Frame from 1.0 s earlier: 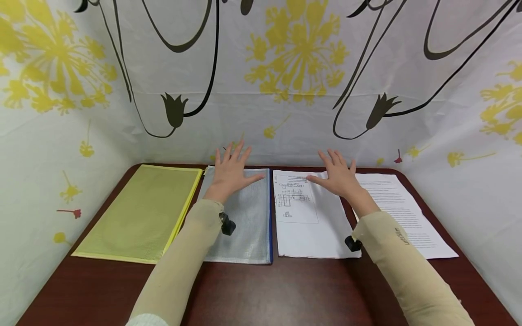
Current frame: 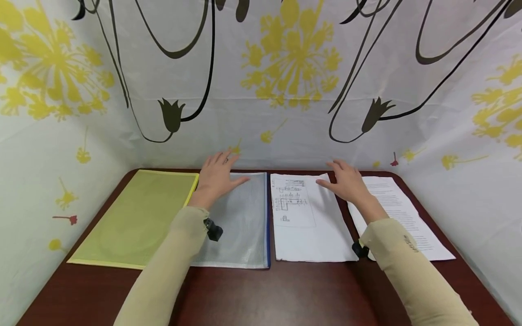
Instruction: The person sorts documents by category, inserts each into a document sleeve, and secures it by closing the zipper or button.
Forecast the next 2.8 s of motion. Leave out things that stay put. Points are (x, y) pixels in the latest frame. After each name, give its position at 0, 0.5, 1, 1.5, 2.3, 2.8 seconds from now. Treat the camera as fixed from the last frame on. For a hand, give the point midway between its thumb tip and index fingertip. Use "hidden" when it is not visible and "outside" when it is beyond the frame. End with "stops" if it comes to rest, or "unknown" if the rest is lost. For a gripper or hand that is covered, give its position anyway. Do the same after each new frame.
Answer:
left hand: (248, 166) (237, 169) (221, 171) (203, 176) (188, 189) (185, 203)
right hand: (328, 172) (336, 175) (346, 178) (360, 182) (379, 191) (405, 198)

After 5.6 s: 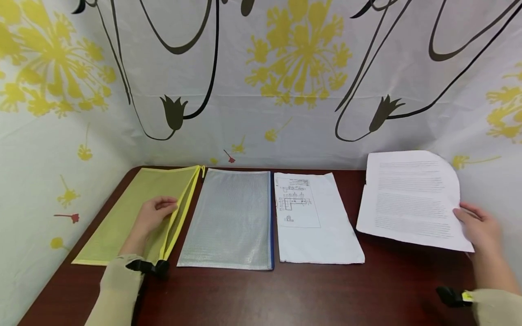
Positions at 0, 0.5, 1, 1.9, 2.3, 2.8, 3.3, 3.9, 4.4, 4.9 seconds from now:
yellow mesh zipper document sleeve: (140, 214) (145, 215) (150, 215) (157, 215) (160, 216) (164, 216) (168, 216) stops
white printed text document: hidden (406, 192) (368, 192) (308, 200) (293, 204) (277, 210) (270, 213) (265, 209) (261, 208) (258, 209)
left hand: (182, 202) (187, 202) (192, 201) (199, 202) (203, 202) (208, 202) (212, 203) (216, 203) stops

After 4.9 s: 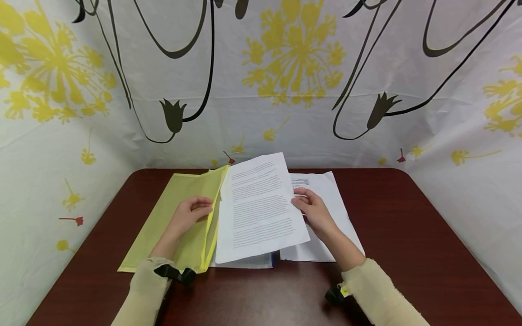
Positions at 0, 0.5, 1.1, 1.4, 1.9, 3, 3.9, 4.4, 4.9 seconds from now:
yellow mesh zipper document sleeve: (172, 218) (172, 219) (173, 219) (173, 219) (175, 219) (176, 219) (179, 219) (181, 219) (183, 218)
white printed text document: (258, 208) (254, 209) (251, 210) (248, 210) (243, 211) (237, 213) (228, 216) (222, 217) (216, 217)
left hand: (217, 205) (217, 206) (219, 206) (219, 206) (220, 205) (223, 205) (225, 205) (227, 205) (229, 205)
right hand: (297, 196) (294, 197) (290, 198) (286, 199) (280, 201) (278, 200) (268, 203) (260, 205) (254, 208)

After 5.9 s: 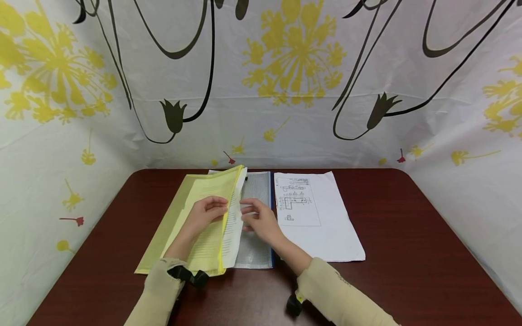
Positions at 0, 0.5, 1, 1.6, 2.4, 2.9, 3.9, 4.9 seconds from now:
yellow mesh zipper document sleeve: (187, 219) (188, 220) (191, 221) (193, 221) (192, 221) (192, 221) (191, 222) (198, 223)
white printed text document: (208, 220) (204, 221) (200, 221) stops
left hand: (232, 205) (233, 206) (234, 206) (235, 206) (233, 205) (232, 205) (231, 206) (244, 215)
right hand: (245, 209) (243, 210) (238, 210) (236, 210) (243, 205) (256, 179) (257, 174) (261, 181)

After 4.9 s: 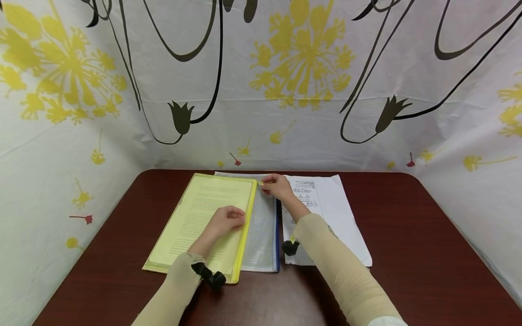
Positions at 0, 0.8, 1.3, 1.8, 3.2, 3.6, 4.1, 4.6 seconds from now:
left hand: (249, 217) (257, 185) stops
right hand: (266, 183) (268, 188) (270, 190) (269, 194) (269, 203) (269, 212) (271, 225) (267, 250)

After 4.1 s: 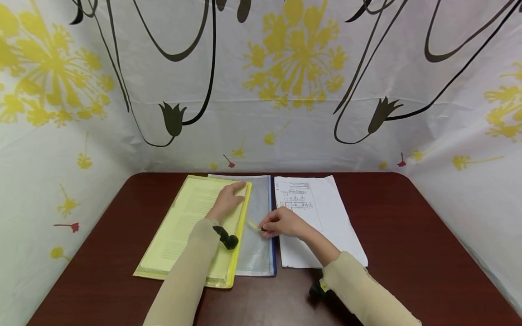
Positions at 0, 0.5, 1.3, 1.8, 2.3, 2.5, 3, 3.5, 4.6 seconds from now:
yellow mesh zipper document sleeve: (198, 227) (199, 228) (200, 229) (199, 229) (200, 229) (200, 229) (195, 229) (158, 229) (134, 233)
white printed text document: (198, 227) (198, 227) (198, 227) (198, 227) (198, 227) (198, 227) (195, 228) (158, 229) (134, 233)
left hand: (250, 189) (250, 190) (250, 190) (250, 190) (252, 191) (254, 192) (248, 192) (215, 189) (212, 182)
right hand: (266, 228) (264, 253) (261, 302) (264, 299) (270, 295) (273, 294) (291, 283) (320, 240) (344, 216)

